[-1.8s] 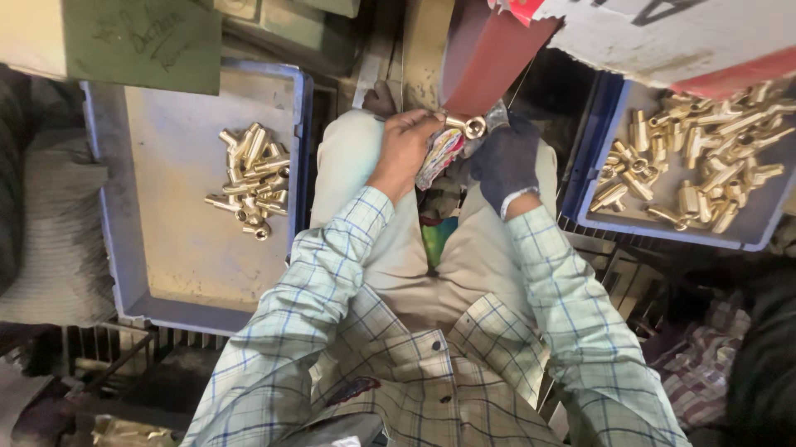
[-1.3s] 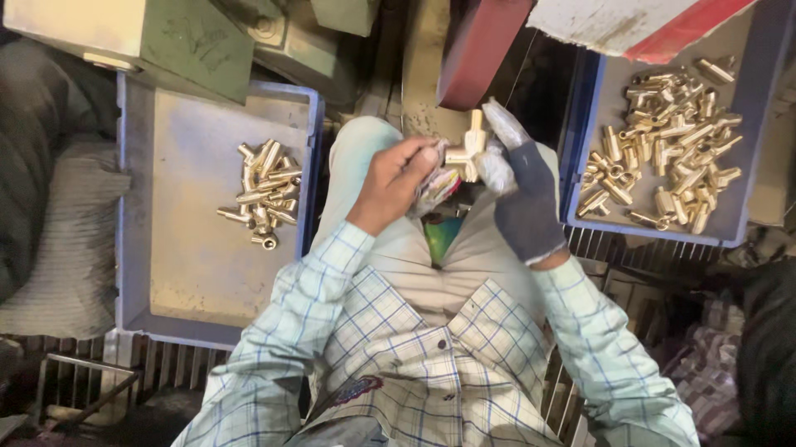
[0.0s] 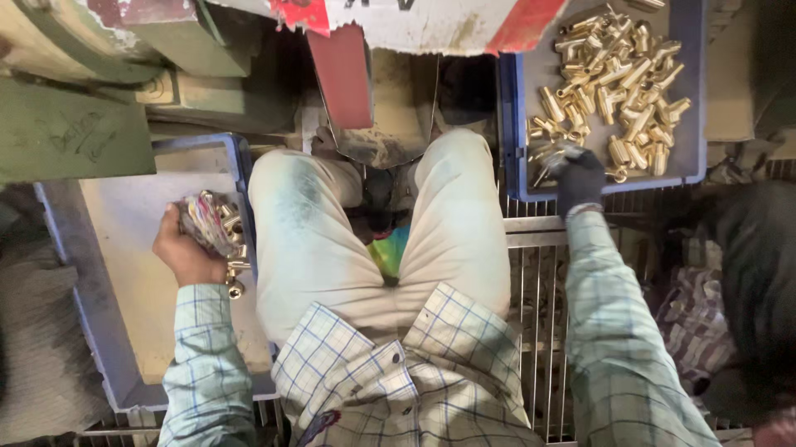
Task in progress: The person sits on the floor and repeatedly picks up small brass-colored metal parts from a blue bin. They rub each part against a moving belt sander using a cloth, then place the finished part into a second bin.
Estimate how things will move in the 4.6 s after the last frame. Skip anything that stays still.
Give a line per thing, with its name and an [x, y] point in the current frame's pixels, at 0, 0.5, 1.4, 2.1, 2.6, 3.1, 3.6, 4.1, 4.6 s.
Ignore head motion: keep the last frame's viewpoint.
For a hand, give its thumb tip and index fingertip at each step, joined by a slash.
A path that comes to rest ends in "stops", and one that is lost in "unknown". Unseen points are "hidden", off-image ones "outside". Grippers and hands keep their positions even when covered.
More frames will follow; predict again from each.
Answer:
brass T-shaped fitting: [551, 159] [493, 202] [367, 196] [358, 140] [359, 137] [377, 215] [362, 140] [359, 140] [369, 142]
multicolored cloth rag: [210, 223] [300, 204] [353, 229] [351, 170] [347, 172] [354, 241] [351, 175] stops
left hand: [170, 210]/[186, 201] [274, 196]/[294, 178] [338, 202]/[348, 194] [339, 138]/[348, 141] [331, 139]/[343, 139] [347, 214]/[351, 197] [339, 140]/[348, 144] [336, 138]/[346, 142] [336, 134]/[346, 139]
right hand: [557, 151]/[559, 138] [468, 199]/[471, 188] [367, 213]/[371, 171] [375, 134]/[376, 121] [381, 123]/[370, 129] [387, 228]/[383, 185] [366, 146]/[365, 126] [373, 130]/[380, 129] [391, 122]/[384, 129]

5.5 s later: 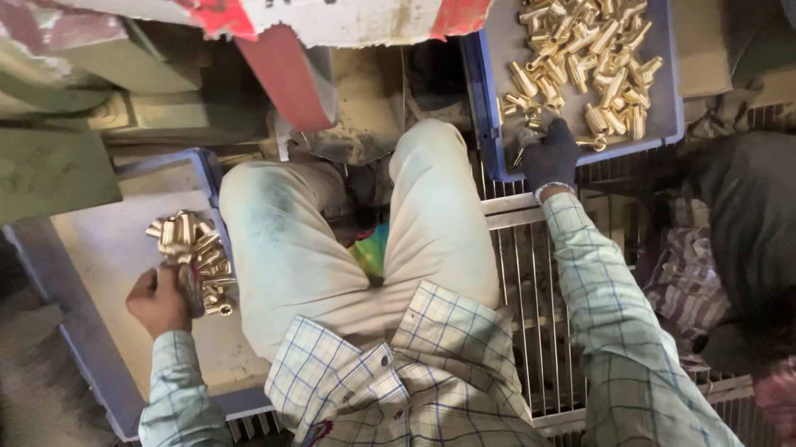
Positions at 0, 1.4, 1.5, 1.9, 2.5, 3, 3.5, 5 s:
brass T-shaped fitting: [525, 149] [467, 172] [424, 190] [362, 179] [345, 136] [347, 132] [359, 203] [349, 131]
multicolored cloth rag: [190, 286] [328, 236] [355, 242] [329, 229] [327, 172] [321, 170] [315, 245] [323, 173]
left hand: [169, 264]/[175, 274] [300, 213]/[327, 192] [330, 216]/[354, 201] [313, 202]/[321, 192] [312, 145]/[319, 146] [306, 139]/[313, 136] [314, 230]/[309, 205] [306, 139]/[317, 143]
right hand: [523, 129]/[542, 113] [452, 213]/[435, 166] [400, 251]/[388, 189] [354, 211]/[342, 177] [341, 138]/[339, 121] [356, 135]/[344, 131] [340, 228]/[328, 185] [370, 154]/[369, 156]

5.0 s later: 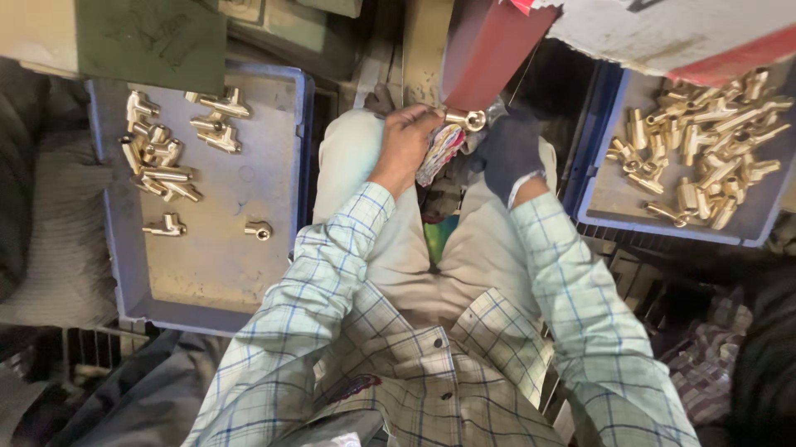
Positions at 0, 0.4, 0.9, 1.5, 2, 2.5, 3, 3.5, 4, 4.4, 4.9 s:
brass T-shaped fitting: [465, 119] [466, 158] [281, 149] [260, 172] [243, 190] stops
brass T-shaped fitting: [624, 155] [624, 155] [631, 152] [640, 148] [672, 252] [486, 232] [468, 154] [459, 118] [462, 116] [468, 198] [466, 129]
multicolored cloth rag: [440, 153] [430, 199] [287, 198] [277, 171] [310, 148] [443, 267] [438, 186] [439, 150] [436, 146] [429, 221] [438, 162]
left hand: [440, 113]/[447, 122] [444, 186]/[438, 162] [279, 173]/[274, 172] [249, 140]/[265, 141] [270, 133]/[303, 117] [439, 231]/[459, 225] [439, 154]/[443, 155] [441, 115]/[448, 118] [437, 107]/[444, 111] [441, 205]/[441, 179] [438, 123]/[445, 129]
right hand: [484, 151]/[484, 152] [485, 175]/[484, 143] [604, 171]/[614, 151] [642, 160]/[651, 152] [738, 253]/[676, 210] [475, 268]/[499, 204] [477, 169]/[490, 137] [480, 121]/[484, 105] [489, 106]/[476, 105] [488, 219]/[494, 174] [476, 142]/[485, 111]

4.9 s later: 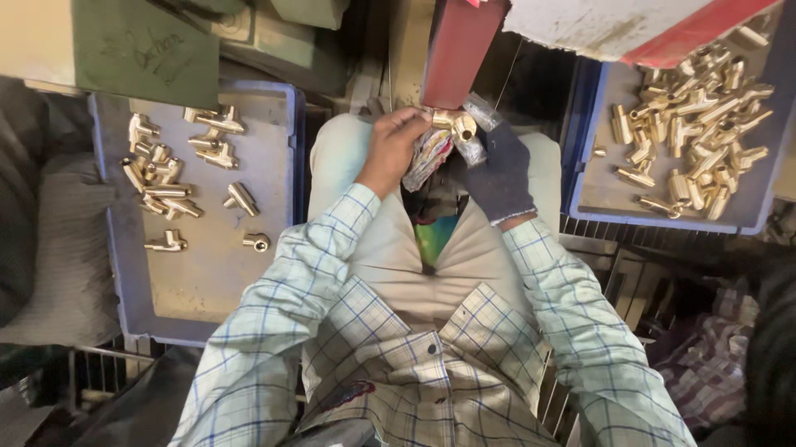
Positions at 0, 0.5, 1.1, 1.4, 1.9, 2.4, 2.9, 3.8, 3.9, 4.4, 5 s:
brass T-shaped fitting: [454, 124] [454, 117] [452, 121] [459, 133] [385, 145] [258, 187] [274, 177] stops
brass T-shaped fitting: [636, 173] [636, 173] [636, 173] [636, 173] [636, 173] [636, 173] [615, 173] [477, 192] [476, 192] [456, 125] [451, 124]
multicolored cloth rag: [428, 158] [427, 150] [428, 152] [426, 173] [358, 171] [265, 216] [266, 180] [433, 251] [429, 244] [429, 161] [427, 148]
left hand: [426, 120]/[433, 126] [427, 109]/[437, 113] [425, 113]/[434, 117] [424, 132]/[431, 131] [379, 177]/[370, 153] [260, 187]/[252, 197] [245, 149]/[252, 158] [429, 202]/[451, 199] [428, 199]/[442, 193] [431, 125]/[435, 131] [428, 108]/[435, 113]
right hand: [462, 135]/[469, 104] [445, 140]/[468, 106] [466, 149]/[466, 146] [483, 122]/[475, 118] [499, 166]/[515, 125] [600, 165]/[610, 123] [616, 177]/[619, 162] [450, 237]/[472, 177] [452, 227]/[474, 174] [470, 136]/[475, 103] [470, 105]/[468, 105]

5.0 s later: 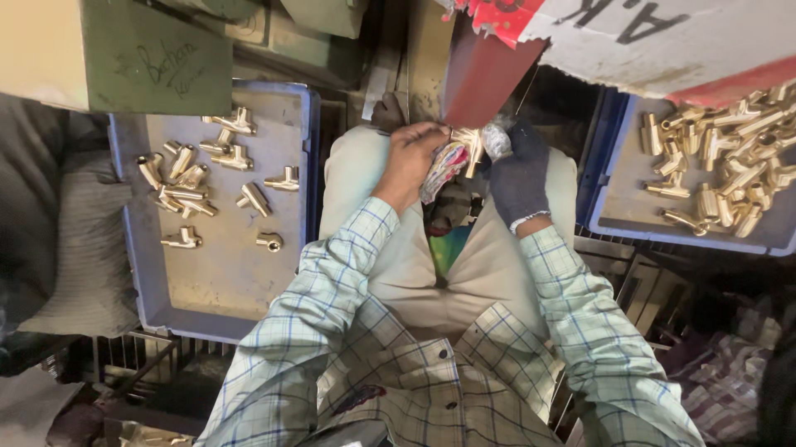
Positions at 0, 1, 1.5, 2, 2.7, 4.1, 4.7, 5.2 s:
brass T-shaped fitting: [468, 140] [481, 194] [470, 140] [464, 141] [471, 159] [282, 193] stops
brass T-shaped fitting: [650, 134] [650, 134] [650, 134] [650, 134] [650, 134] hidden [690, 262] [505, 248]
multicolored cloth rag: [444, 170] [448, 227] [444, 177] [440, 171] [438, 197] [278, 221] [279, 187] [448, 305]
left hand: [446, 130]/[454, 135] [444, 189]/[455, 188] [444, 137]/[450, 143] [444, 134]/[453, 138] [440, 160]/[442, 155] [273, 191]/[266, 194] [250, 175]/[266, 159] [443, 264]/[465, 258]
right hand: [490, 131]/[488, 130] [496, 226]/[504, 190] [477, 153]/[487, 132] [489, 140]/[496, 116] [498, 145]/[477, 149] [625, 159]/[627, 159] [769, 306]/[731, 266] [504, 307]/[525, 251]

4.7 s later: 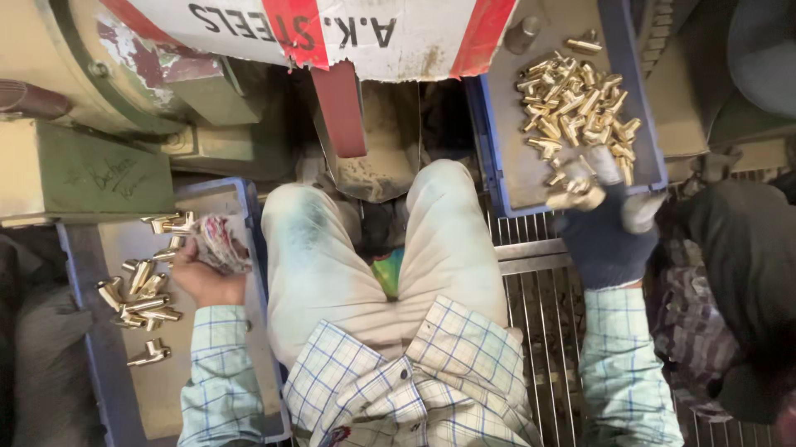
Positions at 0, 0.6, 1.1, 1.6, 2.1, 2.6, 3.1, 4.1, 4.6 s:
brass T-shaped fitting: [576, 194] [402, 233] [386, 217] [369, 165] [361, 162] [362, 155] [372, 217] [362, 156] [368, 158]
multicolored cloth rag: [224, 243] [373, 278] [367, 255] [359, 202] [356, 190] [352, 187] [353, 242] [353, 190] [353, 189]
left hand: [194, 239]/[206, 222] [356, 245]/[374, 235] [354, 228]/[362, 217] [350, 174]/[353, 177] [346, 161]/[352, 162] [339, 158]/[346, 158] [344, 218]/[348, 204] [345, 161]/[352, 162] [343, 157]/[351, 162]
right hand: [619, 195]/[585, 178] [399, 252]/[401, 204] [389, 225]/[389, 187] [376, 170]/[373, 147] [373, 166]/[373, 146] [377, 145]/[372, 153] [388, 224]/[373, 188] [374, 153]/[374, 140] [388, 168]/[388, 170]

